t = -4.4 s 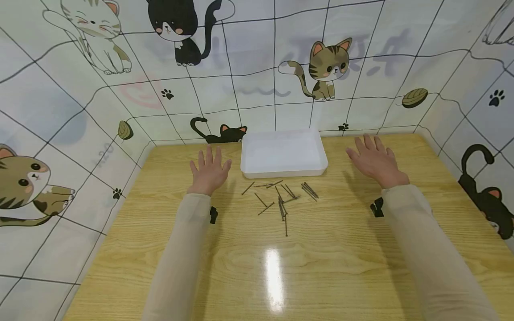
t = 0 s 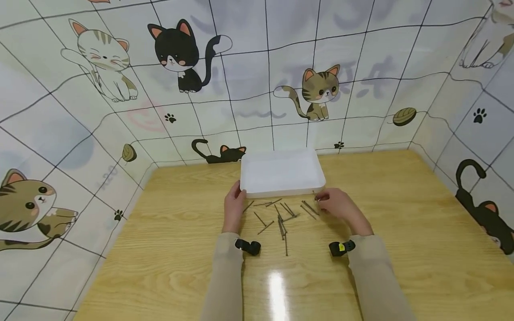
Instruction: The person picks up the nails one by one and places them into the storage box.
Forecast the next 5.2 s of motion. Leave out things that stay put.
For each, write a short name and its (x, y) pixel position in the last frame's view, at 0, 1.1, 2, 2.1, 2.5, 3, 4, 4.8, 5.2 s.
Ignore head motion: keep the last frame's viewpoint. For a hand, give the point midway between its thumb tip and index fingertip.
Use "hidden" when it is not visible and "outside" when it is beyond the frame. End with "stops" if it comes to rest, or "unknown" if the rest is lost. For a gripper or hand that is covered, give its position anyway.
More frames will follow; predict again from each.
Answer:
long metal nail: (316, 200) (303, 171) (302, 169) (302, 170) (301, 171) stops
right hand: (320, 201) (307, 172) (307, 176) (307, 176) (307, 177) (305, 172) (309, 173) (317, 193) (315, 198)

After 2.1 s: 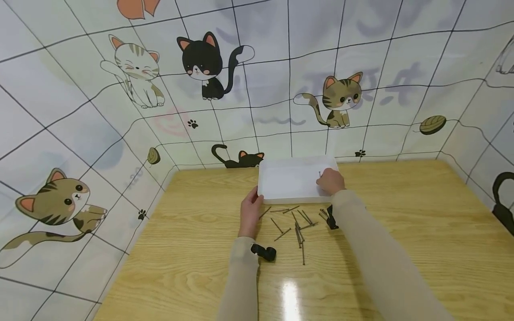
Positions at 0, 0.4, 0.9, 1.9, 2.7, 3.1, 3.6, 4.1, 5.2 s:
right hand: (326, 183) (325, 184) (324, 179) (328, 180) (336, 201) (334, 206) (331, 216) (331, 220) (338, 208)

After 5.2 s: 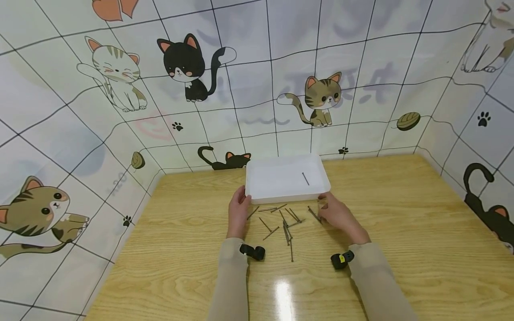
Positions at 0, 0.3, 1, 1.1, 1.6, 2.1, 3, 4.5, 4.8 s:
long metal nail: (320, 209) (322, 207) (327, 184) (323, 182) (312, 176) (310, 180) (308, 182) stops
right hand: (323, 204) (324, 202) (328, 182) (325, 180) (315, 173) (314, 177) (313, 184) stops

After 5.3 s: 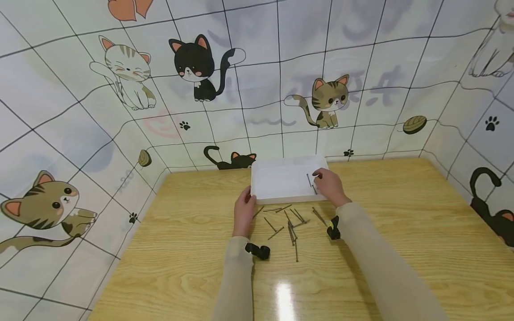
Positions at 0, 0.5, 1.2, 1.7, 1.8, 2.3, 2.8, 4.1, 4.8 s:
right hand: (318, 177) (324, 177) (330, 190) (333, 195) (333, 194) (331, 197) (322, 212) (320, 219) (322, 214)

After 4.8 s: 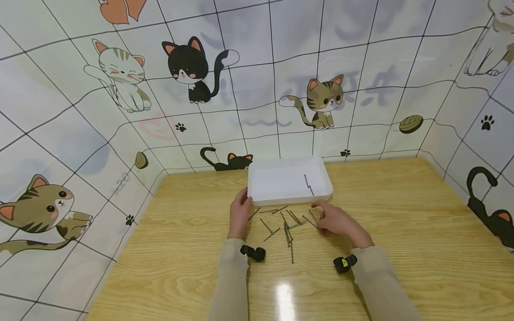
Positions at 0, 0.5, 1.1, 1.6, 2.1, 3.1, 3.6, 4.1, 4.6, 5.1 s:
long metal nail: (314, 218) (317, 219) (317, 205) (315, 181) (313, 176) (311, 177) stops
right hand: (318, 215) (318, 216) (319, 201) (317, 177) (314, 171) (314, 175) (316, 179) stops

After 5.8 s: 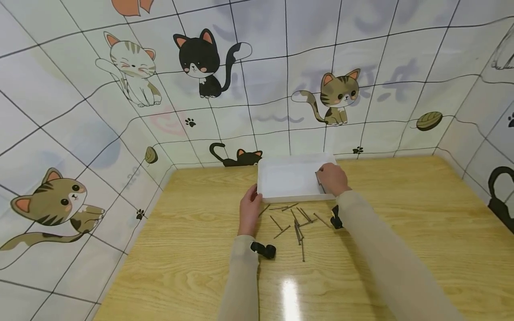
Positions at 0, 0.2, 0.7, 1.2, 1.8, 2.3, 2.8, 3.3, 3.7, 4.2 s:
right hand: (322, 175) (321, 169) (326, 172) (324, 190) (323, 196) (323, 203) (320, 210) (320, 215) (322, 217) (324, 221)

